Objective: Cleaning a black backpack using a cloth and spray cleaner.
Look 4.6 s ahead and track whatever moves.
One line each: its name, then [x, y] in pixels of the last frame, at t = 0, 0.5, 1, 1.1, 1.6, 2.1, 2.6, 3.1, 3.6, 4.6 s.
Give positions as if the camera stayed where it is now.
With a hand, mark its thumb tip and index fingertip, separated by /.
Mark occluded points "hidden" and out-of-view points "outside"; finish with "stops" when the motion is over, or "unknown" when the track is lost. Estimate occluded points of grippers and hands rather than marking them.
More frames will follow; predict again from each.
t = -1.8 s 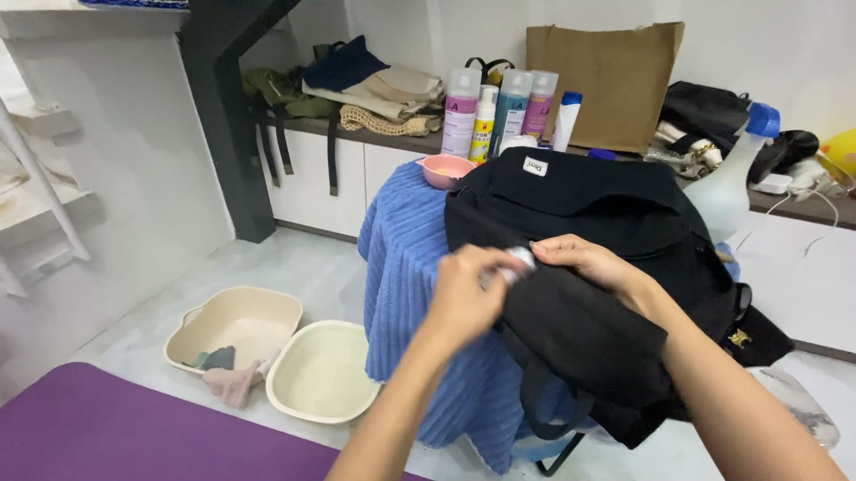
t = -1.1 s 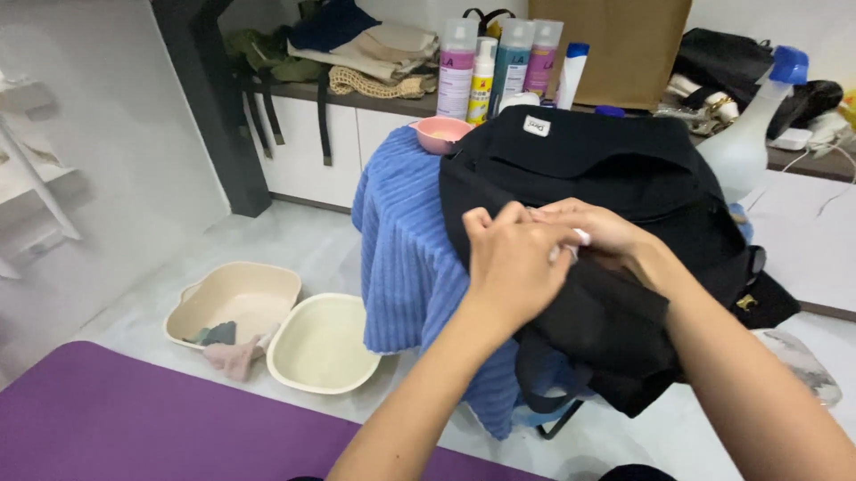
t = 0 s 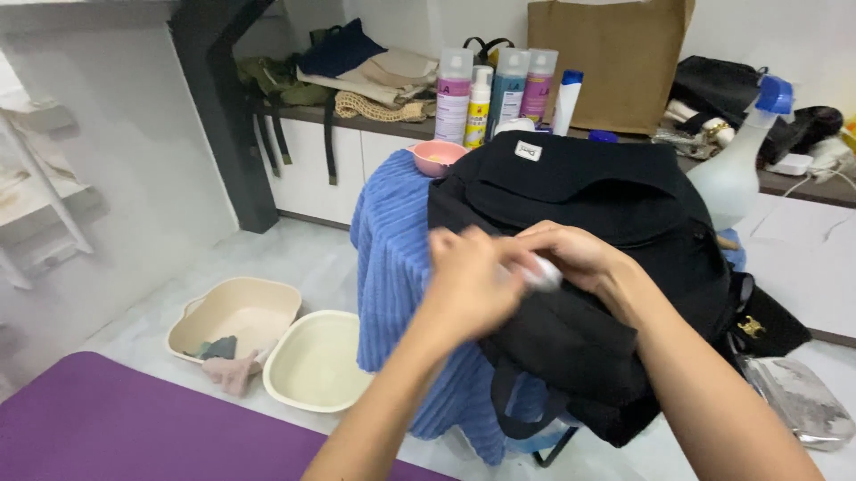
black backpack: [582, 274] [578, 265] [581, 261] [582, 262] [579, 267] [582, 267] [581, 268] [582, 261] [585, 245] [571, 254]
small white cloth: [540, 273] [470, 220] [459, 213] [488, 238] [540, 309] [524, 347] [509, 327] [453, 239] [411, 212] [481, 219]
left hand: [522, 280]/[529, 277] [456, 228]/[468, 219] [450, 227]/[461, 212] [480, 248]/[497, 233] [526, 330]/[540, 319] [503, 362]/[521, 362] [486, 336]/[498, 335] [445, 258]/[457, 245] [402, 227]/[411, 214] [466, 232]/[474, 223]
right hand: [510, 248]/[528, 264] [510, 232]/[497, 249] [517, 232]/[503, 248] [516, 233]/[504, 252] [519, 232]/[512, 245] [516, 227]/[500, 240] [519, 229]/[509, 248] [502, 211]/[493, 232] [494, 209]/[507, 228] [496, 209]/[500, 218]

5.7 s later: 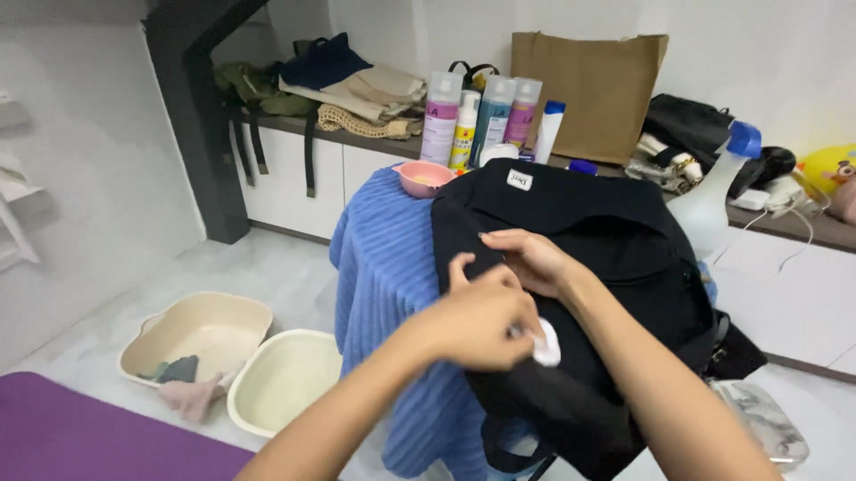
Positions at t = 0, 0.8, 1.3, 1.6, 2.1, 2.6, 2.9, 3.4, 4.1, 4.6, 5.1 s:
black backpack: [578, 301] [590, 311] [603, 317] [601, 318] [736, 176] [752, 164] [754, 168] [556, 267] [574, 310] [574, 310] [579, 294]
small white cloth: [543, 343] [435, 282] [460, 209] [493, 218] [406, 246] [448, 271] [453, 263] [389, 204] [495, 211] [664, 230] [755, 264]
left hand: [523, 343]/[526, 346] [412, 272]/[433, 283] [458, 199]/[457, 186] [498, 207]/[514, 188] [402, 205]/[430, 214] [457, 226]/[471, 226] [472, 220]/[466, 208] [417, 167]/[406, 164] [515, 160]/[508, 173] [669, 226]/[662, 194] [650, 344]/[676, 280]
right hand: [492, 239]/[483, 244] outside/[606, 371] [602, 431]/[597, 372] [605, 435]/[596, 384] [835, 102]/[855, 92] outside outside [720, 240]/[696, 241] [642, 297]/[619, 281] [709, 225]/[649, 181] [774, 267]/[793, 253]

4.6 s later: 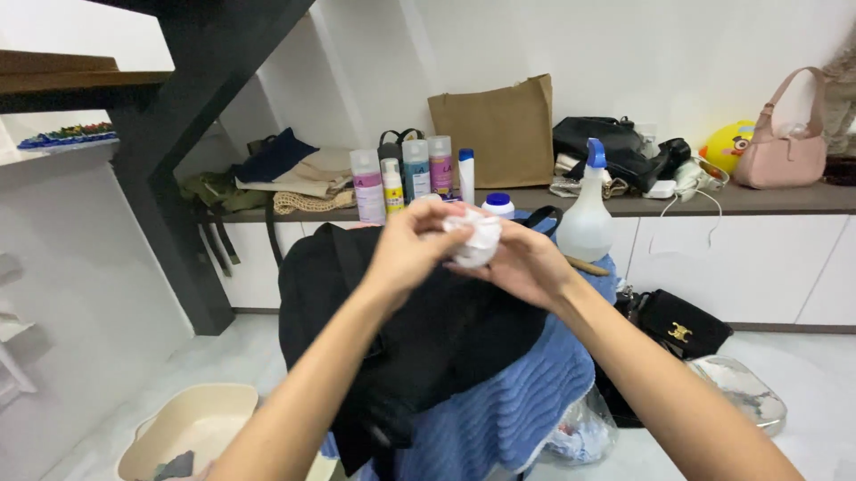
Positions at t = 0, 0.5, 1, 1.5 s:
black backpack: [408, 327] [409, 307] [402, 312] [398, 309]
small white cloth: [472, 238] [587, 246] [477, 318] [450, 338]
left hand: [472, 234]/[466, 209] [490, 336]/[504, 276] [420, 290]/[449, 279] [415, 287]/[446, 282]
right hand: [495, 227]/[456, 201] [597, 246]/[614, 230] [470, 369]/[456, 323] [439, 389]/[431, 341]

